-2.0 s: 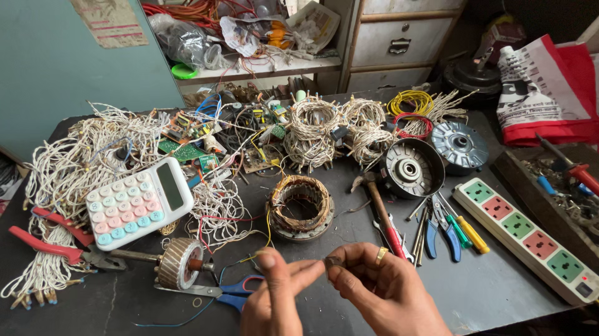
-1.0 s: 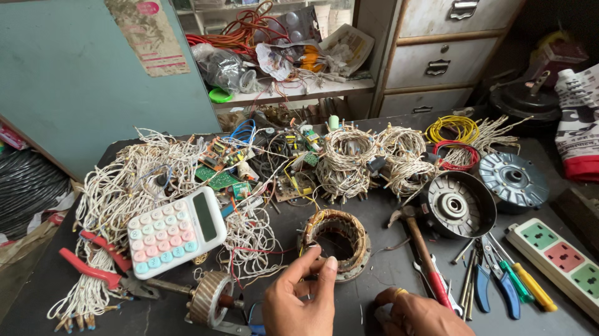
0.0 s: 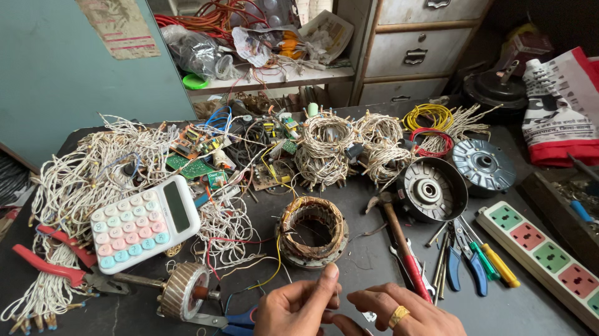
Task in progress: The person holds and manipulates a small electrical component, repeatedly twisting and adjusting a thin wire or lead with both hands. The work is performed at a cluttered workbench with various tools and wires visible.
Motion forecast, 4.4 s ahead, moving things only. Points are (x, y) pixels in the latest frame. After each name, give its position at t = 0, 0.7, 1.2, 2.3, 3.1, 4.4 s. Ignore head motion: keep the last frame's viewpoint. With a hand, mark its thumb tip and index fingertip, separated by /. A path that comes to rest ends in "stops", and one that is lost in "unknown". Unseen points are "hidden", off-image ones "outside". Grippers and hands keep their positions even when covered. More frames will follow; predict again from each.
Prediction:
razor blade: (370, 316) (363, 311) (359, 308) (362, 309) (362, 309) (362, 301)
thin copper wire lead: (337, 284) (346, 292) (348, 293) (355, 286) (352, 285) (352, 292)
left hand: (333, 268)/(335, 299) (340, 270)/(344, 291) (341, 268)/(346, 292) (345, 280)/(353, 279) (343, 272)/(348, 281) (342, 287)/(340, 280)
right hand: (344, 319)/(352, 298) (358, 312)/(365, 302) (364, 292)/(370, 299) (363, 299)/(368, 292) (367, 295)/(368, 276) (363, 315)/(371, 298)

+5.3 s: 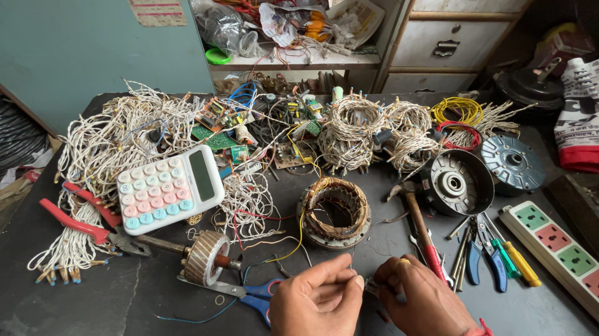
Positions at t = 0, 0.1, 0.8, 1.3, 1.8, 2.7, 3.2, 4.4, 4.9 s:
razor blade: (373, 287) (371, 289) (370, 294) (362, 263) (358, 274) (385, 274) (365, 275) (366, 286) (396, 296)
left hand: (361, 276)/(345, 253) (359, 279)/(341, 253) (355, 276)/(333, 245) (352, 277)/(314, 229) (355, 278)/(283, 225) (363, 296)/(282, 224) (319, 257)/(294, 249) (273, 240)/(302, 254) (357, 255)/(364, 269)
right hand: (379, 294)/(383, 276) (375, 291)/(375, 274) (367, 297)/(372, 279) (372, 279)/(364, 263) (368, 286)/(358, 270) (393, 285)/(393, 269) (378, 289)/(367, 273) (372, 297)/(362, 284) (389, 300)/(385, 279)

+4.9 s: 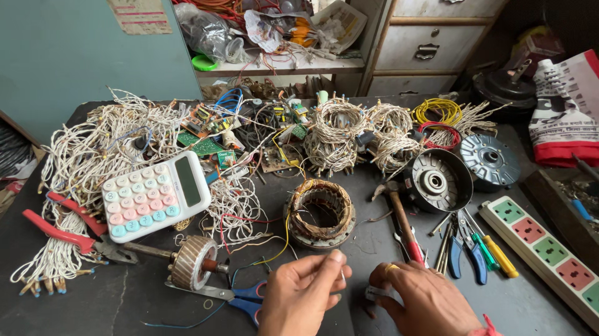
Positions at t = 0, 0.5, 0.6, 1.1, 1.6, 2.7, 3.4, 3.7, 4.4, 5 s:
thin copper wire lead: (343, 273) (350, 273) (352, 274) (353, 276) (354, 277) (350, 267) stops
left hand: (339, 255)/(347, 269) (343, 254)/(346, 268) (342, 257)/(347, 267) (343, 255)/(348, 266) (342, 259)/(348, 268) (339, 253)/(347, 257) (344, 253)/(349, 255) (347, 259)/(350, 254) (345, 259)/(345, 249) (344, 257)/(344, 250)
right hand: (372, 299)/(368, 278) (367, 297)/(363, 280) (369, 300)/(362, 282) (371, 295)/(363, 281) (373, 293)/(364, 282) (362, 281)/(357, 265) (361, 290)/(361, 260) (366, 281)/(366, 267) (366, 284)/(370, 264) (369, 280)/(373, 264)

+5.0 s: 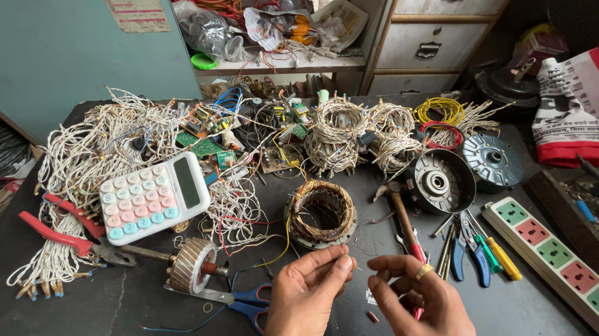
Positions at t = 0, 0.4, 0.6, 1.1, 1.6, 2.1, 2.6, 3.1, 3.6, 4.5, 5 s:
razor blade: (373, 297) (373, 297) (373, 297) (373, 297) (373, 297) (373, 297) (378, 298) (370, 284) (350, 287) (344, 290) (349, 290)
thin copper wire lead: (357, 266) (359, 267) (358, 268) (356, 269) (357, 268) (357, 270) (353, 276) (343, 277) stops
left hand: (347, 259)/(347, 251) (349, 257)/(345, 251) (349, 261)/(346, 251) (348, 261)/(346, 250) (348, 260)/(347, 250) (349, 262)/(348, 257) (358, 284)/(345, 262) (356, 286)/(340, 264) (346, 301)/(342, 265) (361, 311)/(344, 267) (363, 311)/(341, 269)
right hand: (372, 282)/(376, 265) (371, 279)/(372, 270) (367, 275)/(373, 273) (359, 291)/(365, 277) (366, 287)/(365, 273) (388, 302)/(385, 288) (391, 308)/(387, 292) (383, 301)/(379, 276) (369, 299)/(359, 286) (358, 298)/(351, 284) (363, 292)/(360, 280)

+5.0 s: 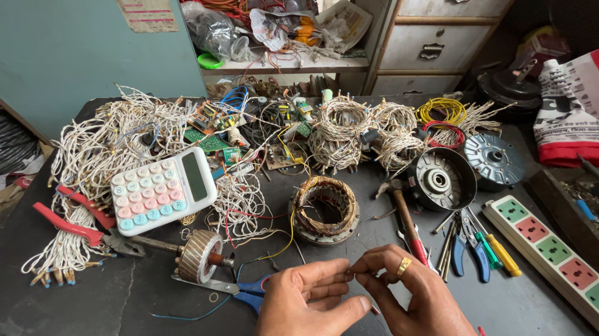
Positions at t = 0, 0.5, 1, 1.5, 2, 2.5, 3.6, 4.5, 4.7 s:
razor blade: (351, 273) (353, 276) (371, 269) (355, 271) (353, 274) (363, 278) (355, 279) (351, 271) (352, 273)
left hand: (363, 303)/(342, 263) (364, 301)/(344, 264) (365, 309)/(338, 263) (307, 230)/(325, 253) (293, 230)/(318, 248) (300, 234)/(312, 238) (274, 228)/(299, 246) (267, 227)/(301, 240) (267, 228)/(297, 243)
right hand: (364, 284)/(360, 273) (368, 291)/(362, 278) (380, 281)/(377, 262) (368, 282)/(364, 272) (366, 284)/(360, 274) (374, 291)/(371, 280) (363, 290)/(359, 280) (359, 282)/(354, 270) (361, 287)/(356, 274)

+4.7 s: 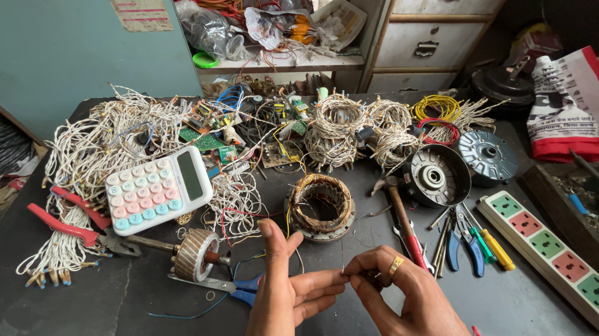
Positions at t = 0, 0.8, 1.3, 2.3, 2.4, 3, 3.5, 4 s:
razor blade: (346, 273) (348, 267) (350, 262) (365, 257) (354, 262) (347, 274) (376, 284) hidden
thin copper wire lead: (343, 265) (340, 266) (342, 264) (343, 268) (342, 268) (342, 270) (344, 272) (351, 276)
left hand: (262, 229)/(293, 243) (265, 229)/(293, 239) (265, 228)/(292, 239) (260, 227)/(290, 240) (258, 226)/(293, 242) (248, 228)/(292, 247) (334, 245)/(338, 269) (346, 255)/(348, 267)
right hand: (357, 287)/(352, 274) (352, 281)/(348, 263) (352, 276)/(348, 258) (375, 271)/(371, 252) (365, 280)/(359, 260) (358, 288)/(351, 270) (381, 294)/(377, 272) (369, 291)/(364, 278)

